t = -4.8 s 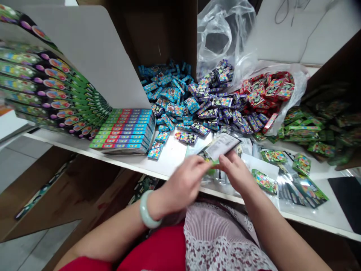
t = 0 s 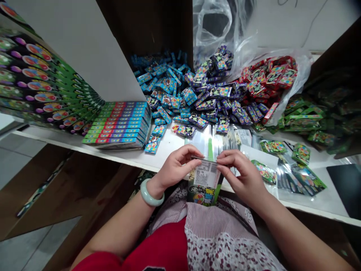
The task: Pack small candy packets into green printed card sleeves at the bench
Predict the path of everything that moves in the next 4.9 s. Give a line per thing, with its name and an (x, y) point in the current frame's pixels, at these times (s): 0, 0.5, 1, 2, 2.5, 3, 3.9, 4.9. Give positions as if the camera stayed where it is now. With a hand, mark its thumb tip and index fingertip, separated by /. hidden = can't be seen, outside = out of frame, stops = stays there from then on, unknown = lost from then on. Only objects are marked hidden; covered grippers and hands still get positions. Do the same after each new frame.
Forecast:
green and black printed card sleeve: (205, 182) (210, 178) (209, 173) (210, 173) (209, 172) (209, 173) (202, 178) hidden
left hand: (201, 162)/(203, 158) (203, 159)/(205, 157) (203, 152)/(199, 149) (203, 151)/(199, 149) (202, 151)/(199, 149) (203, 152)/(198, 149) (206, 155)/(202, 154) unknown
right hand: (221, 166)/(219, 166) (220, 162)/(217, 161) (244, 153)/(244, 147) (246, 151)/(243, 149) (247, 151)/(247, 151) (253, 147)/(253, 149) (208, 152)/(211, 152) (246, 152)/(243, 151)

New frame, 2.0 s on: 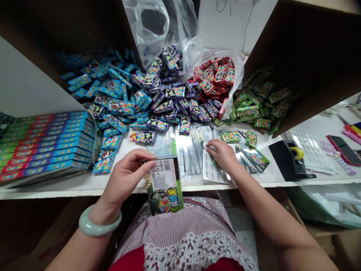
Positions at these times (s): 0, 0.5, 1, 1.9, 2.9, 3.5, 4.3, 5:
green and black printed card sleeve: (164, 185) (163, 185) (163, 186) (154, 195) hidden (163, 166) stops
white sticker sheet: (217, 166) (217, 164) (222, 166) (219, 166) (219, 166) (220, 158) (205, 161) (207, 171)
green candy packet: (223, 165) (223, 165) (223, 165) (223, 165) hidden (228, 157) (246, 156) (246, 156)
right hand: (208, 149)/(205, 148) (208, 148)/(208, 149) (212, 144)/(213, 146) (157, 163)/(161, 163) (201, 152)/(200, 152) (229, 163)/(228, 152) (221, 151)/(220, 144) (224, 154)/(225, 155)

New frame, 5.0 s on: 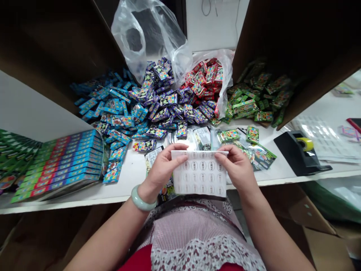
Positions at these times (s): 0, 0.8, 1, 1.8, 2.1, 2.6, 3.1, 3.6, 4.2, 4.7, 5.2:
white sticker sheet: (200, 173) (201, 178) (199, 176) (199, 177) (196, 177) (196, 175) (195, 181) (192, 178) (194, 177) (191, 181) (194, 175)
left hand: (187, 156)/(185, 151) (188, 156)/(187, 159) (191, 161)/(192, 158) (192, 163)/(192, 165) (193, 162)/(192, 163) (192, 164)/(190, 161) (193, 163)/(192, 164) (191, 164)/(191, 165) (189, 166)/(193, 165) (189, 162)/(188, 166) (190, 164)/(191, 164)
right hand: (216, 155)/(218, 155) (214, 157)/(218, 160) (210, 161)/(213, 160) (204, 166)/(205, 162) (202, 166)/(208, 168) (203, 165)/(206, 168) (199, 165)/(203, 166) (198, 163)/(200, 164) stops

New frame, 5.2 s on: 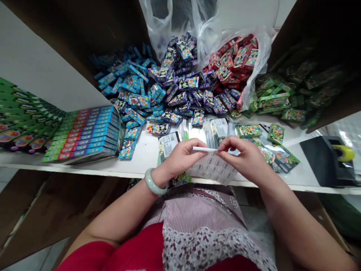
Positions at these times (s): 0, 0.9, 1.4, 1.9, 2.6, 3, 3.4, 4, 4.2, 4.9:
green and black printed card sleeve: (173, 157) (173, 157) (173, 157) (173, 157) (173, 157) (173, 157) (175, 162) (171, 169) (170, 169) (164, 161)
white sticker sheet: (212, 165) (205, 169) (213, 160) (233, 162) (227, 157) (231, 162) stops
green candy packet: (264, 151) (264, 151) (264, 151) (264, 151) (266, 148) (236, 162) stops
left hand: (207, 153)/(208, 154) (208, 152)/(206, 151) (202, 144)/(199, 144) (223, 147)/(221, 146) (219, 142)/(217, 142) (222, 143)/(223, 137) (163, 151)/(158, 144) (155, 169)/(167, 154) (156, 182)/(182, 177) (172, 176)/(182, 144)
right hand: (218, 152)/(219, 153) (216, 153)/(216, 143) (230, 152)/(230, 153) (254, 150)/(250, 154) (263, 155)/(265, 148) (239, 169)/(238, 163) (193, 154)/(191, 146) (181, 152)/(180, 142) (178, 158)/(174, 149) (194, 164)/(191, 160)

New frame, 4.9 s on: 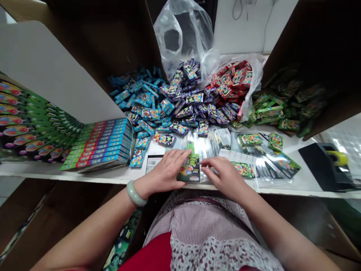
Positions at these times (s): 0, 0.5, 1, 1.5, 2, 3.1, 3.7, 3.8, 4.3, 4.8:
green and black printed card sleeve: (176, 167) (178, 157) (169, 147) (173, 150) (175, 150) (183, 158) (171, 154) (173, 153) (169, 151) (166, 151)
green candy packet: hidden hidden (268, 110) (236, 130) (224, 133) (208, 154) hidden hidden hidden hidden
purple candy packet: (203, 129) (203, 129) (203, 129) (203, 129) (203, 129) (203, 129) (203, 129) (203, 129) (200, 138) (206, 135)
left hand: (184, 181)/(193, 151) (181, 164)/(183, 141) (173, 155)/(170, 134) (179, 160)/(175, 136) (181, 161)/(177, 136) (188, 174)/(186, 144) (179, 166)/(173, 140) (179, 165)/(172, 139) (175, 162)/(167, 137) (172, 159)/(165, 137)
right hand: (205, 168)/(202, 166) (202, 154)/(199, 153) (271, 112)/(272, 105) (242, 124)/(240, 122) (222, 140)/(222, 125) (210, 165)/(200, 147) (207, 134)/(204, 128) (206, 135)/(203, 128) (207, 140)/(199, 132) (215, 106)/(215, 103)

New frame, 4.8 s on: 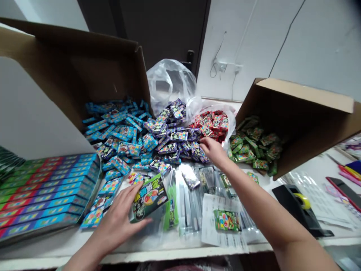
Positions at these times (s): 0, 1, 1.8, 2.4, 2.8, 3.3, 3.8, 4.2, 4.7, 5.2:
green and black printed card sleeve: (142, 201) (144, 208) (142, 217) (148, 219) (148, 216) (149, 213) (141, 212) (145, 211) (148, 217) (148, 216)
red candy packet: hidden (173, 191) (177, 202) (183, 204) (181, 207) hidden hidden hidden hidden hidden
purple candy packet: (191, 178) (191, 178) (191, 178) (191, 178) (191, 178) (191, 178) (187, 179) (186, 203) (182, 204) (180, 206)
left hand: (149, 214)/(144, 183) (149, 227)/(145, 189) (148, 239)/(148, 196) (150, 247)/(155, 198) (153, 241)/(154, 195) (153, 236)/(152, 193) (151, 231)/(147, 190) (152, 233)/(148, 191) (154, 244)/(154, 197) (154, 244)/(152, 197)
right hand: (199, 147)/(200, 143) (182, 197)/(185, 178) (181, 223)/(168, 195) (188, 218)/(175, 194) (187, 227)/(175, 198) (180, 216)/(172, 198) (193, 191)/(181, 176) (191, 215)/(172, 194) (189, 215)/(172, 198) (186, 220)/(175, 198)

